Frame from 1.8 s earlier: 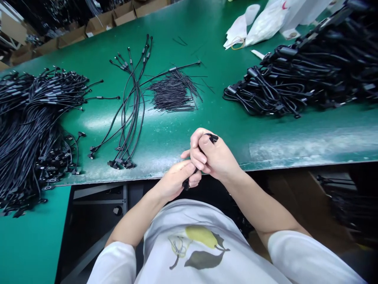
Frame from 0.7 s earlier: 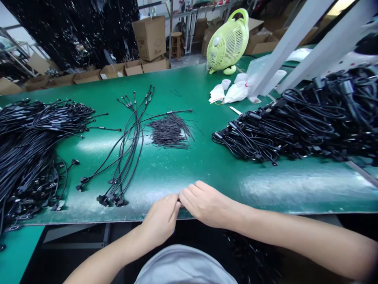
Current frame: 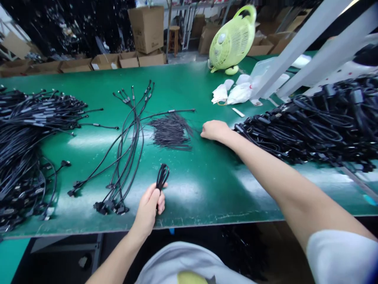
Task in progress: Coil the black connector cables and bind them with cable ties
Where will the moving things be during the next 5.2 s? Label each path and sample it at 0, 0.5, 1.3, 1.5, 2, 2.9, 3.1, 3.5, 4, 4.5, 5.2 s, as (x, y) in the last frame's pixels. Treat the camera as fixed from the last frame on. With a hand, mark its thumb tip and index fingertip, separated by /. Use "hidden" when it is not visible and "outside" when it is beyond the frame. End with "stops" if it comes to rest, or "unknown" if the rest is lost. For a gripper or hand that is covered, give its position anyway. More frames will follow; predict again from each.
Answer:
black connector cable: (161, 183) (170, 192) (183, 216) (192, 202) (176, 216) (184, 212) (180, 218) (185, 210) (177, 220) (180, 211) (180, 201)
thin black twist tie: (200, 133) (162, 198) hidden hidden hidden hidden hidden hidden hidden hidden hidden
left hand: (162, 186)/(165, 188) (171, 198)/(176, 187) (191, 223)/(188, 207) (191, 219)/(183, 198) (175, 227)/(181, 206) (179, 219)/(190, 230) (179, 215)/(191, 215) (184, 221)/(185, 218) (186, 234)/(183, 207) (175, 204)/(179, 204) (183, 206)/(180, 187)
right hand: (196, 126)/(208, 129) (175, 201)/(173, 200) (177, 236)/(187, 226) (182, 227)/(190, 222) (180, 231)/(186, 241) (188, 211)/(191, 222) (189, 218)/(187, 224) (186, 215)/(190, 231) (188, 210)/(190, 205) (188, 209)/(182, 200) (186, 203)/(180, 199)

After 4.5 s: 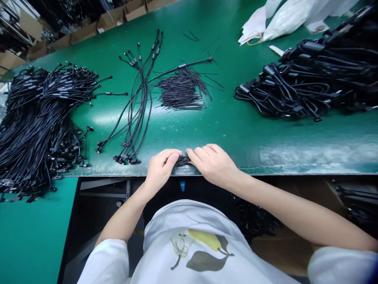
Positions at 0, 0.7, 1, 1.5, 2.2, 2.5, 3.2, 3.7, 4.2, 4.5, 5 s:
black connector cable: (183, 161) (183, 152) (183, 151) (189, 147) (182, 149) (185, 149) hidden hidden hidden hidden hidden
black connector cable: (130, 99) (130, 99) (130, 99) (130, 99) (130, 99) (130, 99) (130, 99) (122, 105) (107, 115) (107, 91) (84, 92)
left hand: (176, 153)/(182, 156) (184, 154)/(183, 141) (185, 157)/(187, 141) (186, 154)/(188, 136) (182, 146)/(182, 132) (184, 146)/(186, 139) (124, 142)/(121, 133) (101, 131)/(107, 133) (63, 163)/(71, 163) (76, 153)/(85, 155) (11, 174)/(27, 177)
right hand: (191, 160)/(187, 153) (189, 154)/(184, 152) (188, 154)/(188, 158) (186, 152)/(186, 150) (181, 157)/(181, 139) (187, 155)/(184, 145) unknown

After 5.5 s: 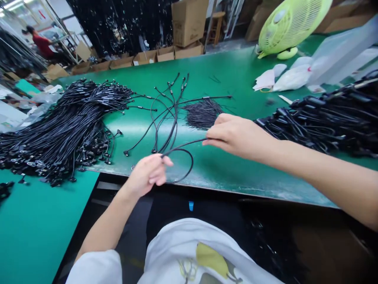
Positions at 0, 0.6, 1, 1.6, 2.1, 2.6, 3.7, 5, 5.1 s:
black connector cable: (180, 154) (189, 156) (196, 157) (209, 174) (212, 178) (215, 177) (204, 160) (203, 176) (204, 179)
left hand: (164, 159)/(173, 165) (193, 161)/(197, 162) (200, 150)/(205, 164) (219, 180)/(211, 190) (221, 173)/(225, 183) (223, 172)/(224, 181) (203, 155)/(204, 166) (213, 177)/(205, 183) (217, 179)/(206, 185)
right hand: (203, 145)/(209, 145) (211, 174)/(214, 180) (216, 139)/(213, 152) (214, 147)/(210, 149) (219, 139)/(213, 145) (225, 139)/(219, 149) (240, 90)/(243, 96) (206, 186)/(210, 183) (207, 187)/(214, 185)

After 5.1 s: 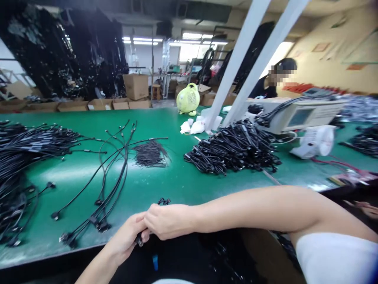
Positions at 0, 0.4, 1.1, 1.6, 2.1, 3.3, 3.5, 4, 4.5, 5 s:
black connector cable: (151, 221) (150, 207) (148, 215) (147, 215) (160, 203) (210, 141) hidden hidden hidden hidden
black connector cable: (103, 166) (103, 166) (103, 166) (103, 166) (103, 166) (103, 166) (103, 166) (103, 166) (95, 148) (48, 109)
small bunch of black cables: (123, 172) (123, 172) (123, 172) (123, 172) (123, 172) (123, 172) (123, 172) (115, 161) (112, 164) (115, 166)
left hand: (157, 218)/(150, 228) (152, 208)/(154, 204) (146, 207)/(153, 209) (146, 204)/(160, 217) (157, 207)/(162, 204) (144, 211)/(148, 203) (135, 206)/(138, 197) (84, 199)/(84, 191) (85, 194)/(85, 188) (87, 174)/(93, 172)
right hand: (152, 230)/(159, 225) (150, 211)/(153, 210) (153, 217)/(159, 222) (157, 210)/(159, 219) (163, 207)/(163, 216) (208, 142)/(206, 140) (165, 144)/(164, 146) (145, 136)/(146, 137) (100, 143)/(101, 145) (45, 95)/(61, 98)

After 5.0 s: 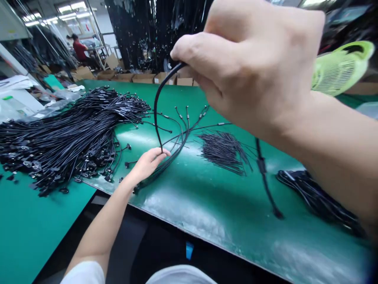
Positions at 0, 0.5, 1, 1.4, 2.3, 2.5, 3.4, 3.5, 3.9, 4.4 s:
black connector cable: (174, 71) (214, 172) outside (240, 231) (235, 227) (240, 228) (245, 250) (247, 250) (256, 254) (258, 262)
left hand: (164, 153)/(167, 152) (140, 156)/(142, 161) (228, 239)/(232, 243) (234, 234)/(236, 240) (242, 241)/(240, 238) (238, 234)/(238, 233) (254, 255)/(255, 265) (258, 252)/(257, 268) (269, 258)/(266, 275) (266, 253)/(262, 266)
right hand: (193, 40)/(183, 56) (277, 194)/(277, 195) (291, 227)/(275, 221) (275, 209)/(274, 206) (256, 259)/(255, 268) (247, 225)/(245, 213) (255, 210)/(247, 210) (257, 208)/(245, 211) (258, 206)/(249, 209) (262, 212)/(252, 213)

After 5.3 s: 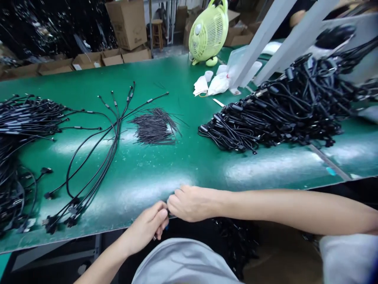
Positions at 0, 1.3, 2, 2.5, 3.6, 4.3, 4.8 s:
black connector cable: (167, 215) (153, 181) (136, 202) (143, 194) (157, 206) (146, 192) (151, 219)
thin black twist tie: hidden hidden (170, 127) (142, 198) hidden hidden hidden
left hand: (168, 209)/(167, 222) (145, 183)/(154, 194) (133, 203)/(141, 207) (141, 200)/(147, 188) (160, 206)/(158, 186) (145, 188)/(150, 177) (149, 198)/(155, 188)
right hand: (172, 209)/(179, 209) (179, 109)/(177, 110) (173, 126)/(170, 127) (144, 202)/(142, 196) (153, 213)/(161, 206) (147, 195)/(150, 199) (158, 216)/(162, 221)

